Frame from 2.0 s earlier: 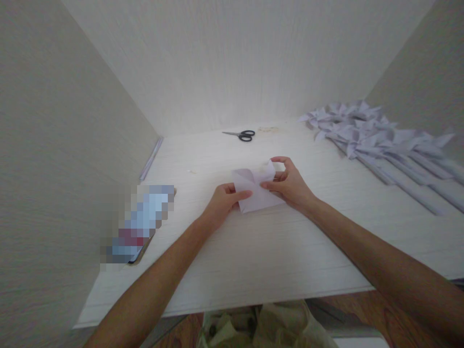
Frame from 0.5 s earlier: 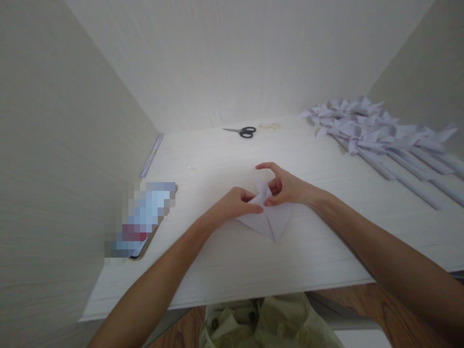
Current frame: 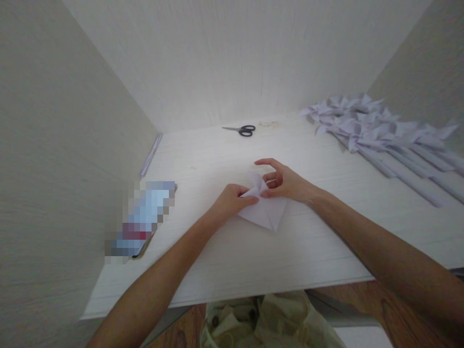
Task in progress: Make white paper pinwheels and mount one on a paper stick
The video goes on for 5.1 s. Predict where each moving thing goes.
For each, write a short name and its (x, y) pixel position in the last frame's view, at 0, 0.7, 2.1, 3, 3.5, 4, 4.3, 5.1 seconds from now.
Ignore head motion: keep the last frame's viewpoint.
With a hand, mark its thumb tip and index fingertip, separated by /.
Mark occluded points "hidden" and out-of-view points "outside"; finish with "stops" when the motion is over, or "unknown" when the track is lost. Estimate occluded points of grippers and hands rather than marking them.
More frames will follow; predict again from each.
white paper pinwheel: (261, 201) (249, 183) (249, 183) (250, 183) (250, 183) (250, 182) (251, 183) (262, 207)
left hand: (259, 200)/(258, 202) (247, 183)/(248, 186) (249, 185)/(251, 188) (250, 185)/(251, 189) (250, 185)/(251, 188) (250, 183)/(250, 187) (252, 184)/(253, 186) (257, 205)/(257, 209)
right hand: (264, 196)/(255, 164) (264, 188)/(262, 185) (254, 182)/(255, 184) (253, 182)/(254, 183) (253, 182)/(256, 182) (255, 180)/(270, 161) (255, 180)/(270, 161) (263, 203)/(254, 174)

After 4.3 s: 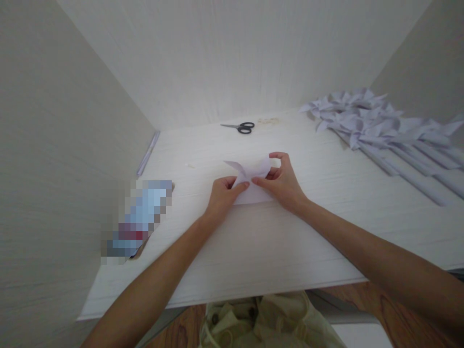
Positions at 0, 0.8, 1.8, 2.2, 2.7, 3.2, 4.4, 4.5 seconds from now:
white paper pinwheel: (249, 182) (261, 207) (246, 178) stops
left hand: (251, 182)/(251, 185) (256, 205)/(256, 209) (242, 178)/(244, 179) (244, 180)/(247, 180) (246, 181)/(249, 183) stops
right hand: (253, 179)/(269, 159) (262, 202)/(252, 172) (263, 182)/(258, 172) (260, 186)/(260, 182) (253, 178)/(256, 181) stops

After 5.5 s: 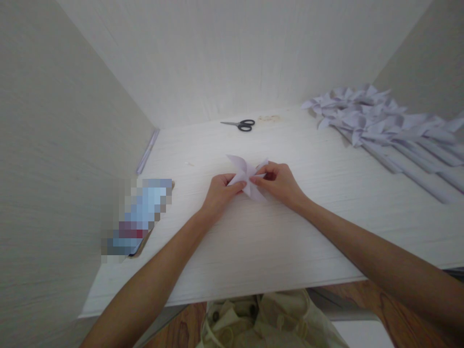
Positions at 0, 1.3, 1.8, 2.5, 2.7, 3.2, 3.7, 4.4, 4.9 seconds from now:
white paper pinwheel: (248, 178) (248, 176) (249, 176) (249, 177) (249, 177) (248, 177) (258, 182) (237, 196) (233, 186)
small toothpick pin: (190, 164) (190, 164) (190, 164) (190, 164) (190, 164) (190, 164) (190, 164) (188, 163) (206, 155)
left hand: (247, 183)/(250, 183) (248, 181)/(250, 182) (247, 181)/(250, 182) (247, 181)/(250, 182) (248, 180)/(250, 183) (247, 178)/(249, 183) (241, 187)/(251, 184) (221, 203)/(243, 193) (223, 185)/(238, 180)
right hand: (252, 178)/(253, 180) (252, 177)/(255, 179) (252, 178)/(255, 180) (252, 177)/(254, 180) (252, 177)/(254, 180) (253, 175)/(257, 176) (248, 167)/(254, 166) (189, 163)/(188, 163) (208, 156)/(204, 158)

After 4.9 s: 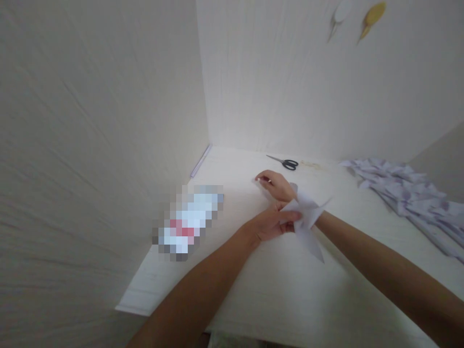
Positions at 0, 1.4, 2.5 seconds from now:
white paper pinwheel: (305, 217) (295, 200) (294, 201)
small toothpick pin: (260, 180) (303, 207) (302, 205)
left hand: (302, 215)/(305, 213) (295, 204)/(293, 207) (293, 205)/(292, 208)
right hand: (262, 181)/(257, 181) (306, 208)/(308, 217) (306, 206)/(306, 213)

